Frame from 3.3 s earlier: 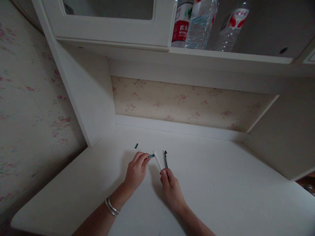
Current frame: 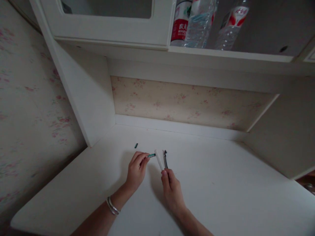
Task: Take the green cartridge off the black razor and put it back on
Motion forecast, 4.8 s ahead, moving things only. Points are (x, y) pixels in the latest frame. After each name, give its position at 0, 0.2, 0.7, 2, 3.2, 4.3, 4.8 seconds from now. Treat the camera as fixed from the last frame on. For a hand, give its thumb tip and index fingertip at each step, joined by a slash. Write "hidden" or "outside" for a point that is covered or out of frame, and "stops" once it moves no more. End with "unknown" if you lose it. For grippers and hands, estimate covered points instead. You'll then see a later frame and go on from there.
white toothbrush: (162, 170) (159, 171) (162, 170) (156, 173) (160, 170) stops

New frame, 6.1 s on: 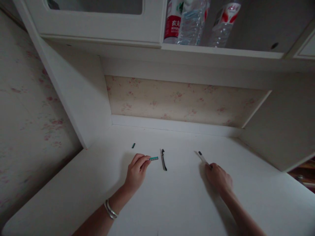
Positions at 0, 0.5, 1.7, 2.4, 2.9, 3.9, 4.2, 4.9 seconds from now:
green razor cartridge: (154, 159) (154, 160) (158, 166) (215, 163) stops
green razor cartridge: (133, 146) (133, 146) (133, 146) (133, 146) (133, 146) (133, 146) (135, 145) (150, 149)
left hand: (148, 161)/(151, 159) (149, 162)/(152, 159) (155, 168)/(158, 163) (156, 168)/(158, 163) (157, 168)/(159, 164) (131, 149)/(135, 143) (133, 149)/(136, 145) (148, 151)/(152, 149)
right hand: (208, 165)/(209, 170) (206, 164)/(209, 167) (164, 170)/(161, 166) (216, 166)/(216, 167) (215, 166)/(214, 168) (172, 161)/(170, 166) (166, 161)/(165, 157) (167, 159)/(163, 155)

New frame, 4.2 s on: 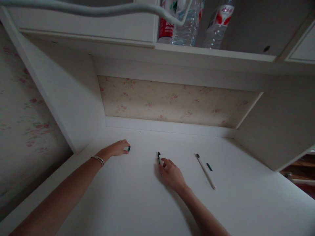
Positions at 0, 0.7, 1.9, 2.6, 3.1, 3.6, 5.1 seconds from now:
green razor cartridge: (129, 149) (144, 155) (155, 173) (157, 169) (155, 170) (151, 168) (154, 174)
black razor handle: (159, 163) (161, 161) (165, 179) (167, 180) (165, 185) (162, 189) (160, 189)
left hand: (128, 153)/(131, 148) (142, 156)/(147, 154) (152, 171)/(157, 176) (158, 179)/(157, 164) (156, 175)/(156, 165) (147, 170)/(154, 166) (151, 178)/(156, 169)
right hand: (161, 165)/(161, 160) (162, 163)/(159, 159) (156, 177)/(155, 170) (160, 171)/(157, 176) (162, 171)/(156, 176) (161, 175)/(157, 186) (158, 176)/(156, 190)

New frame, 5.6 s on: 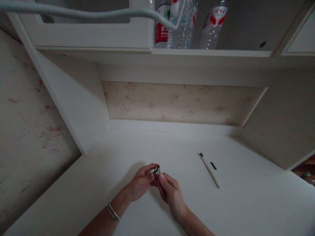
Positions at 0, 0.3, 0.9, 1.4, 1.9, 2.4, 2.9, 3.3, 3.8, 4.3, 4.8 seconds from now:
green razor cartridge: (156, 170) (156, 170) (155, 171) (153, 174) (152, 170) (153, 165) (152, 166) (152, 166) (157, 163) (184, 149) (196, 155)
black razor handle: (162, 185) (163, 185) (163, 186) (163, 191) (161, 189) (161, 184) (157, 187) (157, 185) (158, 182) (190, 163) (202, 167)
left hand: (153, 175)/(159, 167) (153, 175)/(158, 167) (153, 177)/(159, 168) (152, 181)/(158, 174) (152, 175)/(158, 169) (153, 169)/(154, 163) (154, 168)/(155, 167) (154, 168)/(154, 167) (155, 169)/(154, 162) (155, 168)/(155, 163) (155, 171)/(157, 166)
right hand: (161, 173)/(157, 186) (161, 173)/(158, 185) (160, 173)/(157, 185) (159, 176)/(154, 187) (159, 175)/(155, 186) (160, 172)/(154, 174) (158, 173)/(151, 179) (154, 179)/(150, 177) (157, 175)/(155, 169) (186, 158)/(186, 157) (200, 164)/(200, 167)

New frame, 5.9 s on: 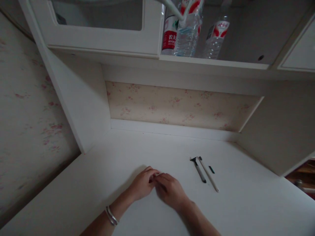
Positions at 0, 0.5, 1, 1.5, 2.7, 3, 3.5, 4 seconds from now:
left hand: (155, 181)/(160, 177) (153, 185)/(158, 186) stops
right hand: (161, 184)/(154, 181) (157, 196)/(151, 193) stops

